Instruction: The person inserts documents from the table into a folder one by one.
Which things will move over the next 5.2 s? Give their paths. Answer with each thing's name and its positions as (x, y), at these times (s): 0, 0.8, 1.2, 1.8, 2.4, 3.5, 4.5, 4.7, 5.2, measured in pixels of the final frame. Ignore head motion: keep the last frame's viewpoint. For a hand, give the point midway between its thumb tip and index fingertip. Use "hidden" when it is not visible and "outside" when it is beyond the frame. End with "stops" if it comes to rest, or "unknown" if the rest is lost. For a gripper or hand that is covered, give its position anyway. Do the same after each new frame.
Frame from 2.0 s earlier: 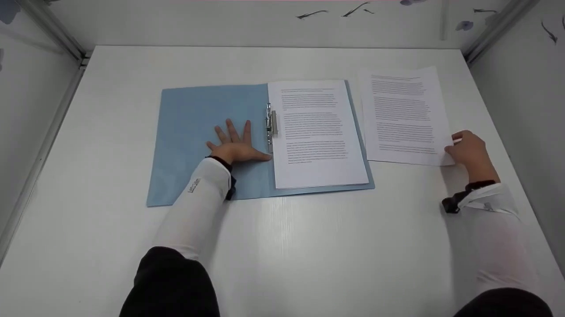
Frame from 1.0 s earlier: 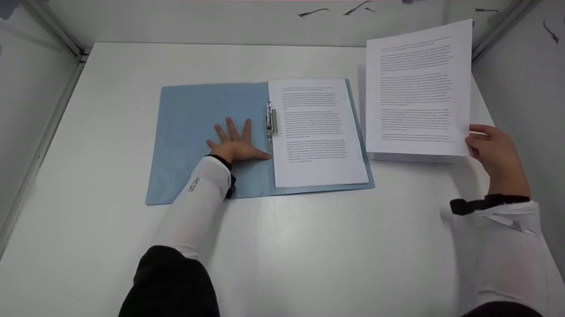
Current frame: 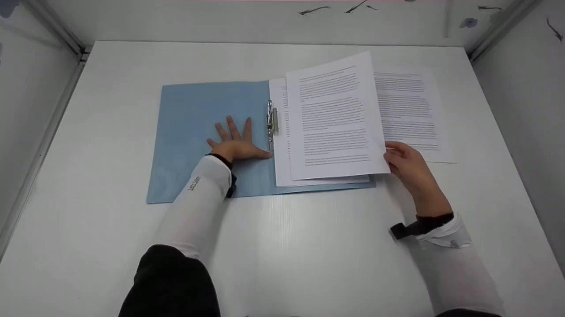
printed white paper sheet: (335, 120) (319, 126) stops
right hand: (387, 149) (371, 150) (372, 148) (379, 145) (437, 132) (454, 145) (452, 149) (451, 150) (450, 144)

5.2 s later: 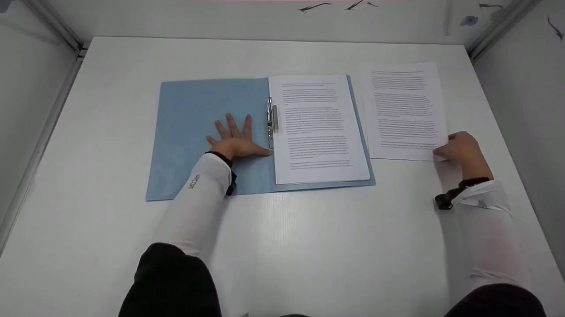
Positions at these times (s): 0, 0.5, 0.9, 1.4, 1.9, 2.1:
printed white paper sheet: (404, 110) (400, 112) (403, 113) (408, 113) (415, 106) (422, 95)
right hand: (445, 148) (446, 145) (453, 146) (462, 142) (473, 132) (479, 128)

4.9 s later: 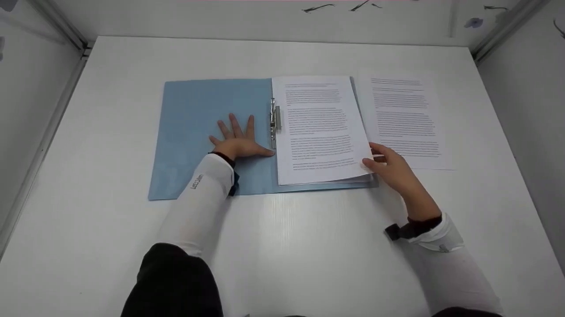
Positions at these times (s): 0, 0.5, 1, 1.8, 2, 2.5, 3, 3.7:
printed white paper sheet: (404, 118) (404, 118) (404, 118) (405, 118) (406, 116) (405, 119) (406, 111) (426, 80)
right hand: (370, 153) (412, 138) (446, 140) (442, 154) (442, 152) (450, 152) (458, 143) (470, 128)

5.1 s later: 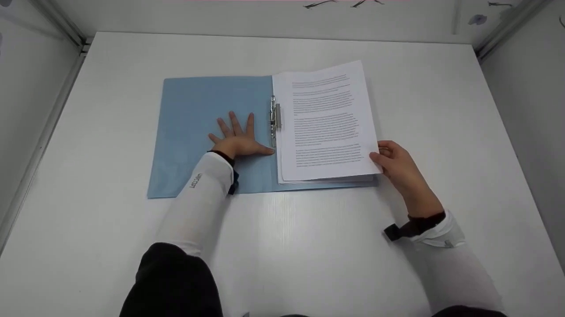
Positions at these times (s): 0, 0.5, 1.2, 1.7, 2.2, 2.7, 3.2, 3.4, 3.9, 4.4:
right hand: (375, 149) (374, 150) (375, 150) (390, 143) (372, 146) (369, 141) (365, 144) (365, 145) (366, 141) (338, 125)

